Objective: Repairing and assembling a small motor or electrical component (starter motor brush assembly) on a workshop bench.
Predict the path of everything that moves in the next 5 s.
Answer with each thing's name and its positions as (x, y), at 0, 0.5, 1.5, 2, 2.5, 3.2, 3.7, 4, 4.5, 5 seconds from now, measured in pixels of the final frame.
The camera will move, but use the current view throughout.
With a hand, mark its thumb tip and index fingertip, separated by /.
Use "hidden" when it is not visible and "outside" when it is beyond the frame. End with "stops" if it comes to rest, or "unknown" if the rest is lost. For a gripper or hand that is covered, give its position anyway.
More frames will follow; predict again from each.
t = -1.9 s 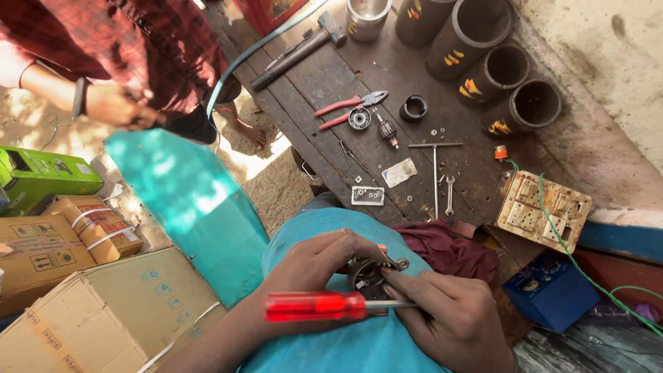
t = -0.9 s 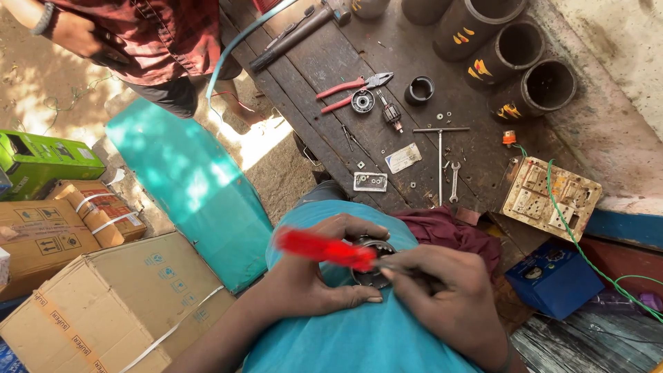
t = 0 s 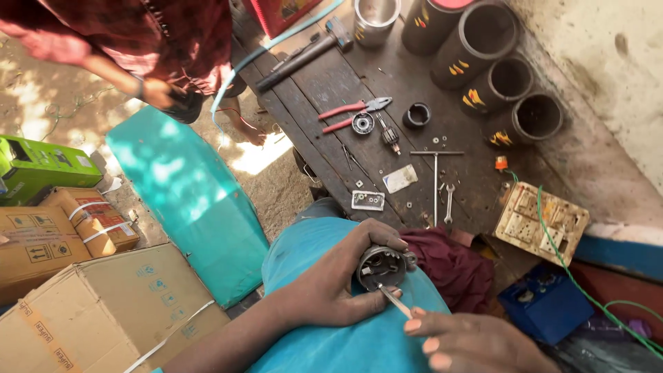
round metal motor brush housing: (381, 268) (386, 262) (383, 248) (373, 226) (350, 200) (316, 179) (331, 153) (352, 153) (409, 139) (392, 123)
red-handled screwdriver: (404, 309) (399, 303) (393, 294) (439, 322) (407, 278) (400, 248) (414, 250) (415, 262) (436, 252) (424, 245)
left hand: (389, 296)/(400, 247) (405, 288)/(401, 241) (406, 267)/(396, 225) (373, 230)/(381, 205) (347, 198)/(351, 180) (317, 181)/(317, 164) (335, 143)/(339, 135) (354, 152)/(368, 141) (423, 137)/(433, 140) (401, 152)/(405, 102)
right hand: (454, 355)/(443, 334) outside/(421, 352) (420, 361)/(409, 340) (430, 315)/(421, 278) (381, 287)/(483, 221) (430, 287)/(442, 257) (444, 293)/(445, 263) (447, 307)/(432, 275) (470, 297)/(451, 272) (448, 305)/(448, 273)

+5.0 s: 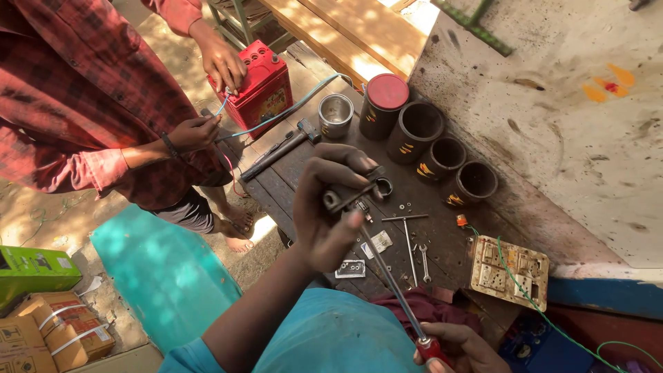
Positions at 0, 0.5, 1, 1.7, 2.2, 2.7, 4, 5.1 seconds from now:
round metal motor brush housing: (352, 193) (358, 190) (407, 167) (421, 160) (327, 258) (345, 273) (357, 272) (356, 247)
red-handled screwdriver: (404, 303) (409, 304) (431, 308) (439, 311) (413, 293) (415, 284) (371, 228) (371, 228)
left hand: (360, 212)/(360, 179) (329, 180)/(367, 179) (381, 157)/(421, 168) (393, 150)/(427, 159) (313, 241)/(329, 240) (326, 251)/(356, 249) (350, 232)/(379, 257) (341, 228)/(360, 228)
right hand: (435, 364)/(431, 330) outside/(442, 342) outside/(443, 340) outside/(452, 333) (419, 324)/(419, 313) (405, 309)/(416, 305) (355, 289)/(362, 276) (356, 265)/(357, 253)

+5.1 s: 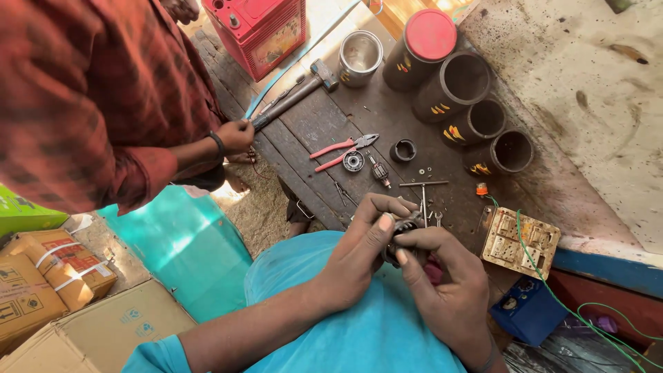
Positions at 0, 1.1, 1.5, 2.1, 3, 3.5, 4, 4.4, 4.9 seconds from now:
round metal motor brush housing: (402, 238) (383, 235) (387, 246) (395, 259) (394, 257) (392, 255) (390, 255) (391, 257) (388, 266)
left hand: (387, 220)/(405, 215) (363, 198)/(396, 205) (357, 193)/(399, 212) (364, 199)/(414, 220) (363, 201)/(416, 221) (363, 200)/(414, 220) (363, 200)/(412, 219) (366, 202)/(415, 224) (363, 203)/(419, 233)
right hand: (400, 257)/(401, 244) (402, 281)/(404, 256) (438, 251)/(436, 237) (429, 252)/(423, 242) (426, 250)/(420, 238) (428, 247)/(419, 237) (425, 247)/(418, 236) (425, 249)/(418, 240) (419, 258)/(415, 246)

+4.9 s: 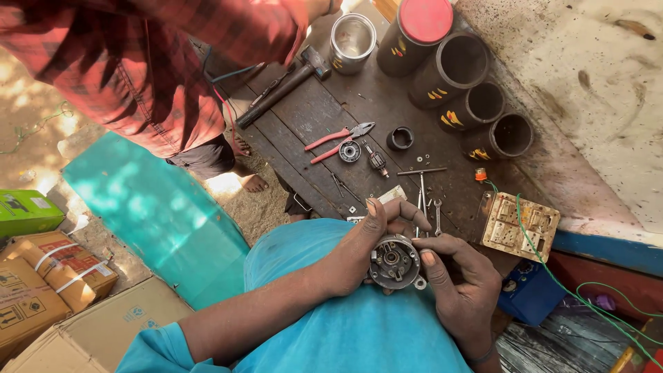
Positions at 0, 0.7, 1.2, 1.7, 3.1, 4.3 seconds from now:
round metal motor brush housing: (394, 262) (378, 255) (370, 247) (353, 243) (354, 235) (350, 231)
red-handled screwdriver: (418, 205) (418, 205) (418, 205) (418, 205) (418, 205) (408, 216)
left hand: (369, 199)/(425, 228) (346, 194)/(403, 225) (333, 194)/(393, 219) (318, 191)/(381, 229) (326, 187)/(375, 214) (328, 183)/(372, 214)
right hand: (424, 252)/(421, 241) (411, 243)/(404, 233) (406, 232)/(403, 222) (386, 238)/(386, 224) (397, 240)/(376, 227) (385, 226)/(383, 226)

